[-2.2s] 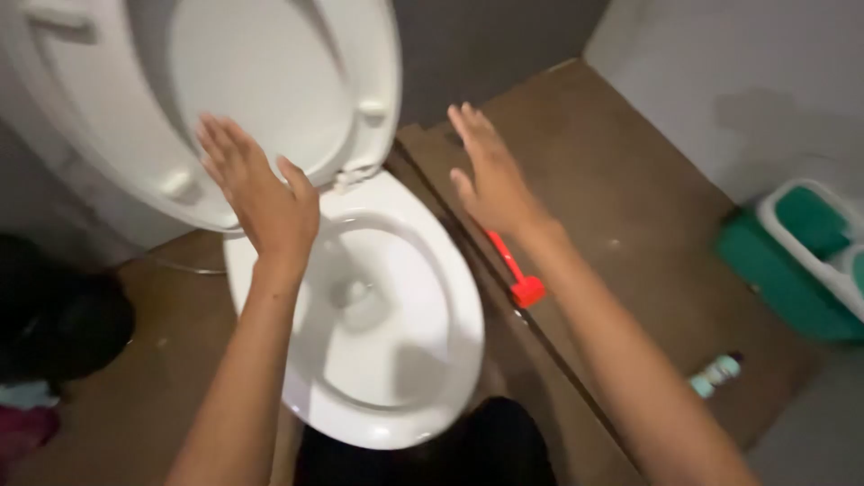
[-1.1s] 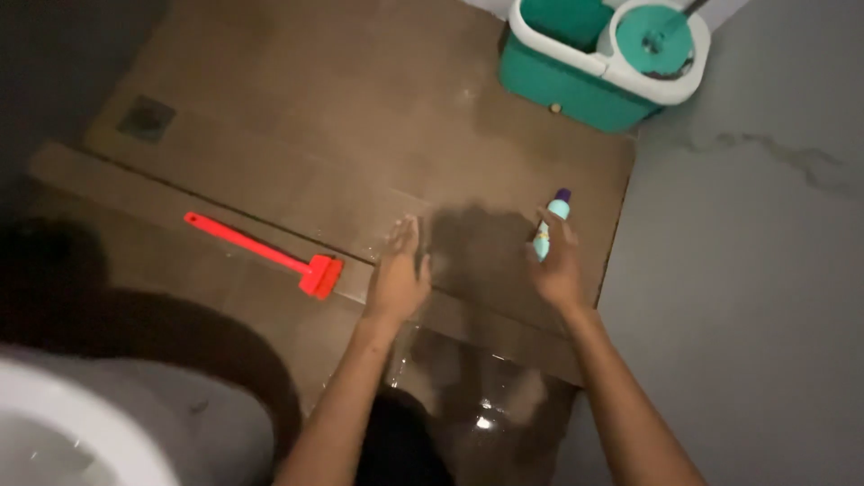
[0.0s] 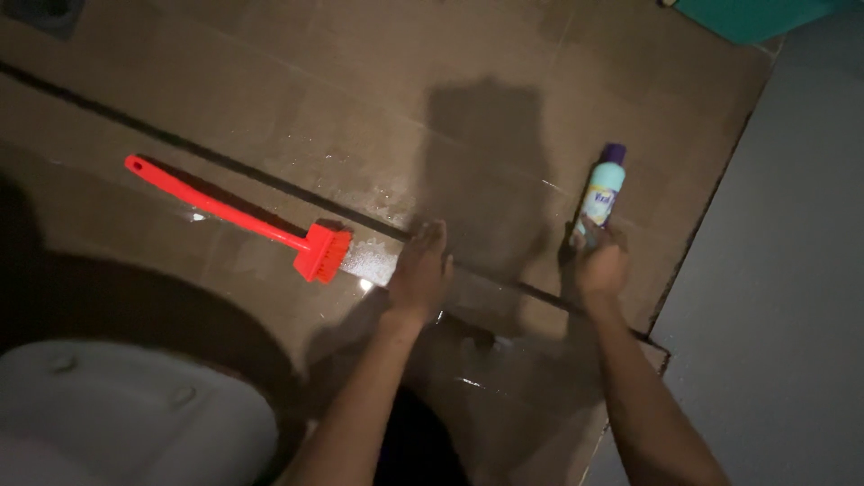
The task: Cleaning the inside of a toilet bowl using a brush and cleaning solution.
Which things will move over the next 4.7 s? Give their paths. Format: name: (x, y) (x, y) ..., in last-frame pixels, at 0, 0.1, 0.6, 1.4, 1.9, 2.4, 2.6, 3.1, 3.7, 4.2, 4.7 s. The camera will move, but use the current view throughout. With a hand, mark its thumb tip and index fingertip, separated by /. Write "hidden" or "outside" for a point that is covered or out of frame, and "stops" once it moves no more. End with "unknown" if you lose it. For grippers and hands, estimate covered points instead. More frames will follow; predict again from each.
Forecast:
light blue cleaner bottle: (598, 200) (590, 202) (565, 213) (541, 217) (514, 189) (359, 239) (161, 366) outside outside outside outside
purple bottle cap: (613, 154) (600, 158) (578, 167) (540, 171) (520, 134) (318, 130) (60, 221) hidden outside outside outside
left hand: (448, 257)/(439, 221) (447, 256)/(437, 220) (526, 231)/(527, 218) (554, 226)/(536, 198) (531, 219)/(499, 159) (373, 325)/(260, 250) outside unknown
right hand: (577, 236)/(594, 221) (575, 238)/(595, 234) (550, 250)/(573, 240) (536, 266)/(550, 260) (501, 243)/(523, 213) (379, 305)/(401, 250) (218, 429)/(235, 352) outside outside outside outside

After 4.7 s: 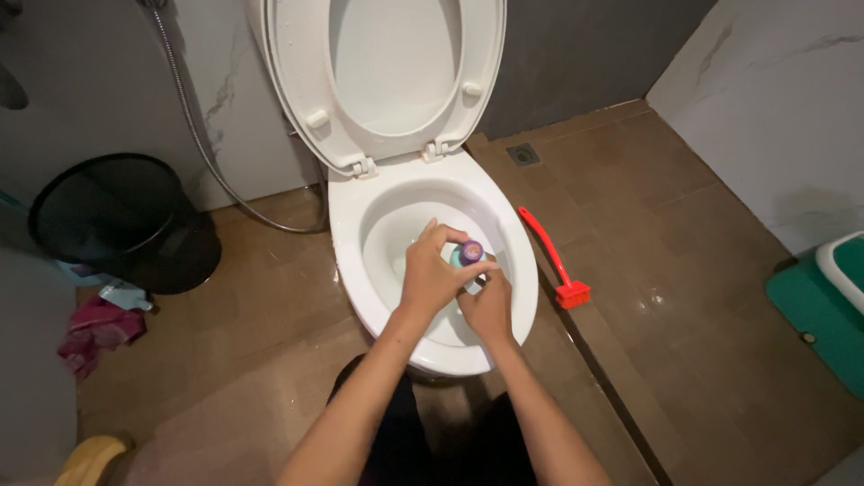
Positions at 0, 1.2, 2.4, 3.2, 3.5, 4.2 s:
light blue cleaner bottle: (467, 267) (459, 280) (464, 271) (481, 237) (500, 228) (503, 216)
purple bottle cap: (470, 252) (456, 264) (440, 230) (392, 259) stops
left hand: (491, 262)/(466, 247) (477, 267)/(480, 238) (459, 238)/(438, 217) (410, 264)/(393, 247) (407, 267)/(389, 247) (403, 268)/(386, 250)
right hand: (456, 283)/(475, 255) (449, 289)/(459, 261) (440, 281)/(456, 258) (475, 249)/(475, 224) (492, 241)/(490, 216) (486, 226)/(485, 205)

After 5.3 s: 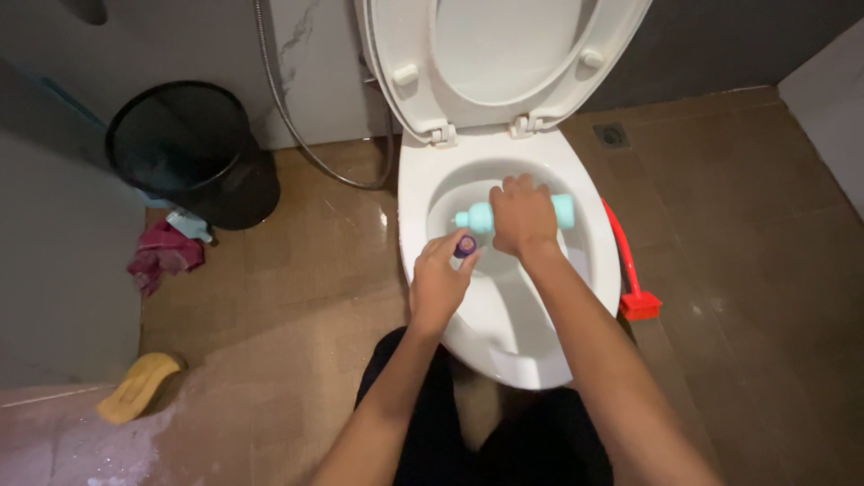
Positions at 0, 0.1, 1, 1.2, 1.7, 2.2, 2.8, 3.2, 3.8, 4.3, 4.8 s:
light blue cleaner bottle: (516, 215) (513, 218) (585, 277) (623, 282) (659, 281) (612, 213) (553, 211) (495, 236) (511, 231) (559, 246) (554, 294)
purple bottle cap: (464, 246) (462, 245) (488, 259) (515, 269) (554, 273) (524, 243) (474, 204) (450, 191) (459, 199) (487, 235) (483, 235)
left hand: (478, 254)/(465, 229) (476, 254)/(463, 229) (506, 268)/(490, 247) (536, 282)/(521, 258) (574, 286)/(560, 268) (543, 252)/(529, 236) (490, 211)/(479, 196) (468, 198)/(452, 178) (473, 209)/(463, 186) (499, 247)/(492, 231) (496, 247)/(489, 229)
right hand: (508, 229)/(503, 206) (508, 237)/(499, 208) (577, 287)/(566, 278) (617, 297)/(598, 284) (648, 295)/(632, 280) (587, 222)/(590, 222) (531, 226)/(546, 207) (471, 217)/(489, 234) (532, 204)/(510, 212) (568, 249)/(554, 234) (556, 293)/(546, 277)

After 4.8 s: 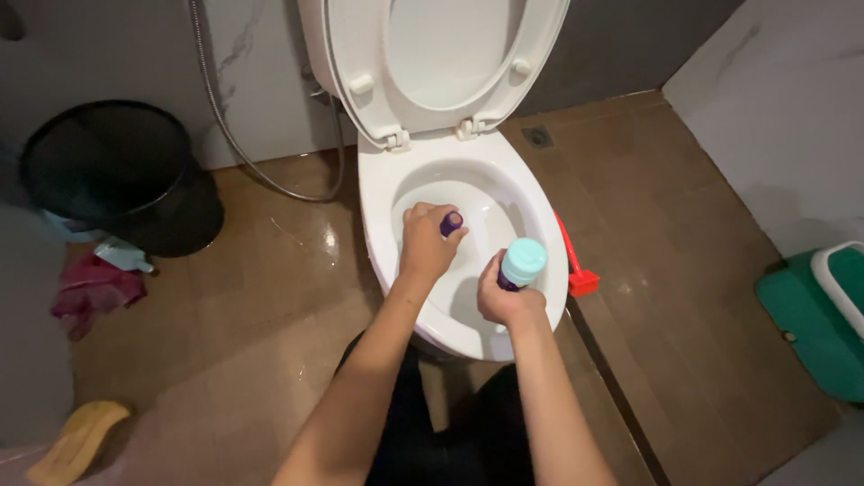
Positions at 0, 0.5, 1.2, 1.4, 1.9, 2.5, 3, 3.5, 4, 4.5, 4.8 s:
light blue cleaner bottle: (518, 269) (516, 265) (523, 249) (508, 241) (492, 234) (483, 222) (505, 254) (534, 254) (553, 235) (529, 250) (515, 262)
purple bottle cap: (451, 223) (449, 217) (445, 208) (432, 203) (428, 203) (427, 205) (440, 239) (450, 266) (447, 262) (461, 260) (455, 256)
left hand: (464, 233)/(456, 217) (464, 223)/(453, 208) (459, 214)/(448, 200) (446, 207)/(434, 193) (442, 211)/(430, 194) (439, 213)/(426, 194) (451, 247)/(441, 231) (463, 276)/(455, 258) (460, 270)/(449, 249) (474, 269)/(462, 246) (469, 264)/(454, 240)
right hand: (520, 268)/(510, 255) (518, 269)/(504, 253) (523, 234)/(511, 229) (517, 215)/(496, 223) (476, 212)/(482, 225) (462, 230)/(466, 215) (492, 262)/(492, 258) (522, 264)/(526, 267) (536, 240)/(538, 245) (517, 253)/(517, 255) (504, 277)/(509, 254)

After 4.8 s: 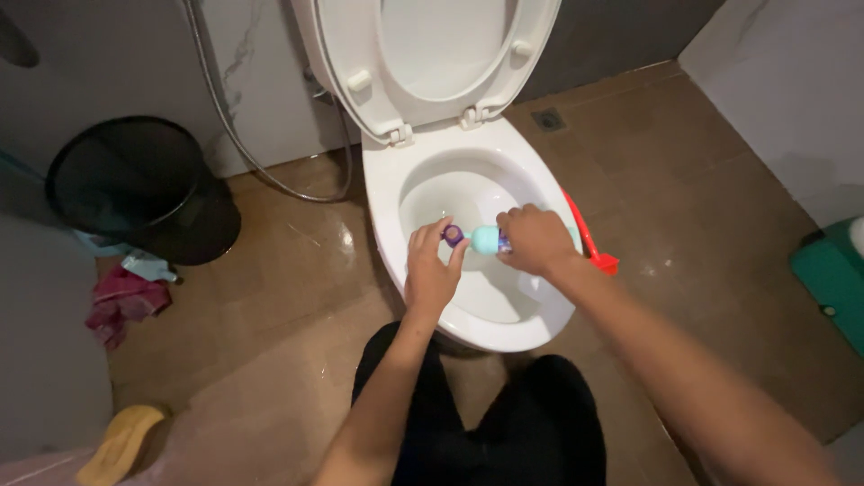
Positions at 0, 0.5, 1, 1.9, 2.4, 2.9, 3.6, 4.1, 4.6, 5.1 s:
light blue cleaner bottle: (516, 240) (517, 227) (524, 231) (528, 229) (510, 242) (526, 232) (524, 238) (526, 244) (623, 248) (714, 314)
purple bottle cap: (452, 235) (453, 230) (475, 192) (506, 199) (493, 207) (524, 201) (540, 212) (555, 208) (685, 199) (761, 285)
left hand: (467, 243)/(450, 218) (463, 237)/(447, 216) (478, 190)/(462, 174) (505, 206)/(493, 173) (525, 198)/(486, 158) (508, 211)/(488, 182) (543, 224)/(531, 201) (546, 225)/(544, 202) (662, 232)/(666, 217) (727, 319)/(739, 300)
right hand: (506, 256)/(510, 232) (490, 252)/(512, 228) (508, 247)/(522, 232) (508, 244)/(522, 223) (484, 258)/(494, 234) (497, 245)/(514, 225) (497, 254)/(514, 228) (502, 264)/(509, 236) (592, 273)/(601, 223) (664, 337)/(680, 318)

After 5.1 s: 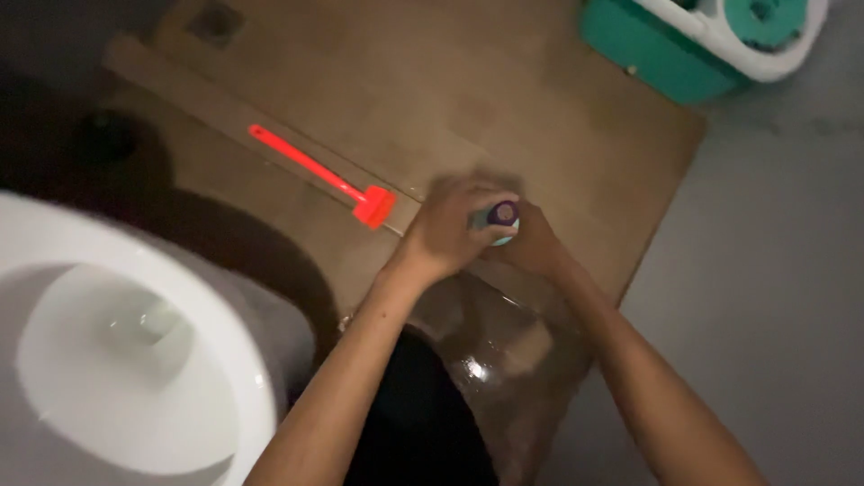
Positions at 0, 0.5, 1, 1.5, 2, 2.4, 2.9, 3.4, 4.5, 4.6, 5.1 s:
light blue cleaner bottle: (498, 227) (526, 244) (519, 254) (521, 250) (489, 245) stops
purple bottle cap: (504, 213) (535, 233) (531, 240) (533, 245) (501, 241) stops
red toilet brush: (327, 175) (327, 175) (327, 175) (327, 175) (327, 175) (327, 175) (327, 175) (307, 185) (319, 220) (330, 222) (396, 151)
left hand: (510, 232)/(512, 197) (530, 255)/(534, 234) (526, 263)/(531, 244) (515, 269)/(518, 243) (452, 250)/(449, 229) (407, 244)/(407, 218) (313, 171)/(320, 158) (278, 164)/(289, 157) (289, 208)/(290, 209) (291, 212)/(295, 213) (355, 205)/(350, 207)
right hand: (479, 250)/(486, 213) (511, 264)/(521, 238) (511, 266)/(511, 250) (511, 273)/(520, 249) (486, 277)/(492, 267) (435, 246)/(438, 240) (366, 205)/(361, 198) (318, 210)/(313, 205) (351, 227)/(336, 225) (363, 220)/(351, 222) (398, 125)/(387, 137)

